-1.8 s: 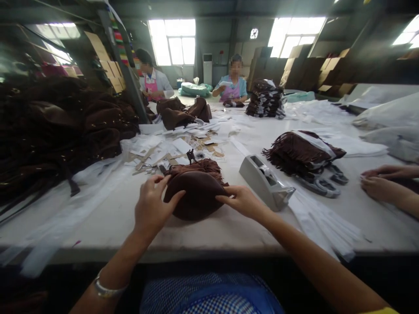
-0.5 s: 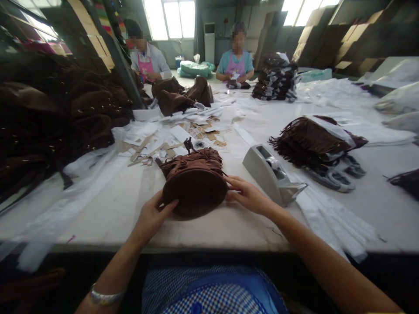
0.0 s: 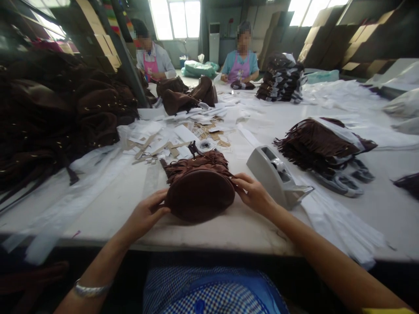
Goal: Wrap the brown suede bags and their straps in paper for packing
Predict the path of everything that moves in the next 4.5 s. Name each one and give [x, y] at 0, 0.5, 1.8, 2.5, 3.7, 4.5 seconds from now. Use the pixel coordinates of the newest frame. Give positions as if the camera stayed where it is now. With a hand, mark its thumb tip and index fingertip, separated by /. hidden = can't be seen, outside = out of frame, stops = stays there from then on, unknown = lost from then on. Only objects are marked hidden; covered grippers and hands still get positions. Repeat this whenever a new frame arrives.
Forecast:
brown fringed suede bag: [198, 185] [182, 187] [185, 185] [182, 186] [182, 177] [199, 188]
left hand: [172, 209]/[176, 194] [146, 206]/[148, 194] [184, 198]/[190, 196] [172, 215]/[176, 197] [189, 209]/[194, 193] [194, 221]/[211, 205]
right hand: [236, 186]/[228, 185] [247, 188]/[244, 185] [212, 196]/[212, 190] [210, 209]/[204, 199] [218, 190]/[216, 180] [234, 200]/[234, 196]

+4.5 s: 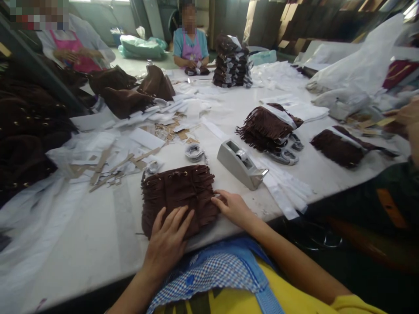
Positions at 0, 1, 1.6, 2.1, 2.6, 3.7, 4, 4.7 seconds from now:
left hand: [182, 232]/[194, 212] [177, 212]/[196, 197] [195, 230]/[202, 211] [202, 240]/[203, 215] [202, 238]/[203, 215] [156, 226]/[157, 211] [166, 223]/[156, 198] [161, 228]/[158, 216]
right hand: [213, 199]/[213, 194] [195, 232]/[186, 227] [223, 212]/[221, 217] [211, 204]/[215, 204] [216, 197]/[216, 195] [203, 183]/[197, 180] [200, 184]/[196, 184] [192, 192]/[188, 192]

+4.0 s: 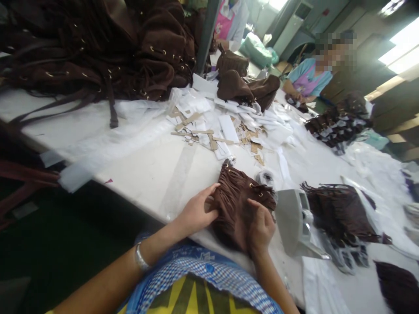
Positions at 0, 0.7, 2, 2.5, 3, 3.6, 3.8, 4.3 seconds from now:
brown fringed suede bag: [241, 208] [239, 208] [235, 214] [236, 216] [237, 214] [242, 214] [240, 215] [236, 215]
left hand: [216, 212]/[222, 186] [208, 211]/[210, 199] [180, 194]/[183, 205] [233, 183]/[236, 182] [222, 178]/[219, 177] [232, 167]/[229, 167] [232, 188]/[238, 186] [204, 170]/[206, 174]
right hand: [261, 208]/[252, 202] [249, 207]/[243, 203] [237, 207]/[232, 202] stops

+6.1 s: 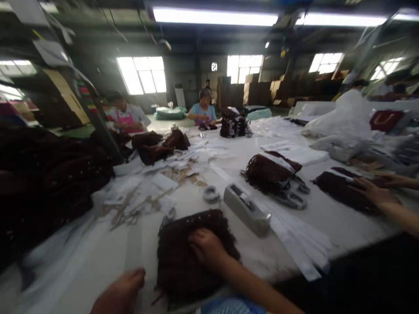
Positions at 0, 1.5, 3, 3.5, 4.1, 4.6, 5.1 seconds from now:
brown fringed suede bag: [195, 253] [193, 254] [195, 253] [194, 250] [194, 239] stops
left hand: [145, 279]/[153, 279] [206, 265]/[201, 243] [205, 266]/[201, 244] [198, 269]/[197, 249] [199, 234]/[203, 237] unknown
right hand: [193, 247]/[189, 244] [217, 251]/[214, 248] [230, 222]/[220, 216] [194, 244]/[185, 239] [214, 217]/[208, 212] [222, 158]/[223, 153] [218, 156]/[218, 158]

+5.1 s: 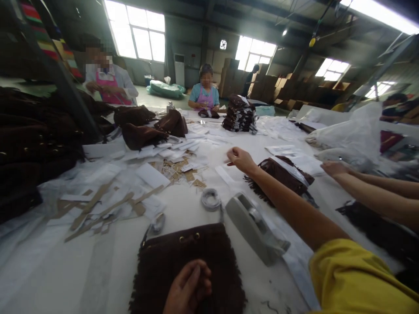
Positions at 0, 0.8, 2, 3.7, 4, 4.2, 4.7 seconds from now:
brown fringed suede bag: [187, 272] [192, 290] [191, 299] [190, 271] [193, 278] [190, 292] [189, 295]
small white wrapping paper: [227, 160] [215, 258] [194, 271] [186, 271] [187, 277] [187, 270] [188, 274]
left hand: [198, 264]/[202, 261] [190, 249]/[191, 252] [183, 271]/[179, 263] [190, 275]/[182, 262] unknown
right hand: [228, 154]/[227, 155] [230, 251]/[228, 254] [199, 263]/[195, 260] [190, 265]/[188, 271] [188, 270]/[186, 272] [191, 266]/[189, 273] [192, 264]/[189, 271]

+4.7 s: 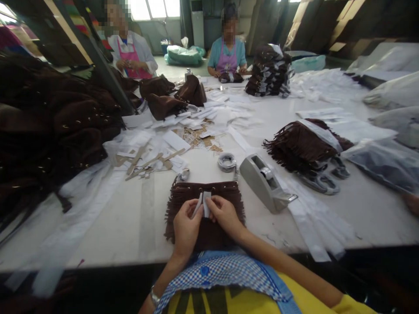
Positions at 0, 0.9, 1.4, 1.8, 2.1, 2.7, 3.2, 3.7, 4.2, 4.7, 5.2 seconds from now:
piece of clear tape: hidden hidden hidden hidden [285, 192] [294, 207] [241, 210] [201, 204] [201, 205] [200, 209] [200, 208]
left hand: [203, 205]/[200, 201] [208, 214]/[208, 198] [203, 209]/[200, 203] [203, 208]/[199, 202] [203, 209]/[199, 201] [204, 209]/[200, 202] [204, 209]/[201, 203] [203, 211]/[201, 204] [202, 212]/[200, 205] [200, 213]/[200, 204] [200, 211]/[195, 203]
right hand: [206, 199]/[205, 205] [208, 201]/[208, 212] [206, 203]/[204, 216] [276, 190]/[271, 184] [290, 185]/[281, 191] [298, 206]/[294, 207] [244, 212]/[241, 213] [201, 201]/[205, 209] [202, 203]/[209, 211] [206, 206]/[205, 205] [204, 213]/[198, 209]

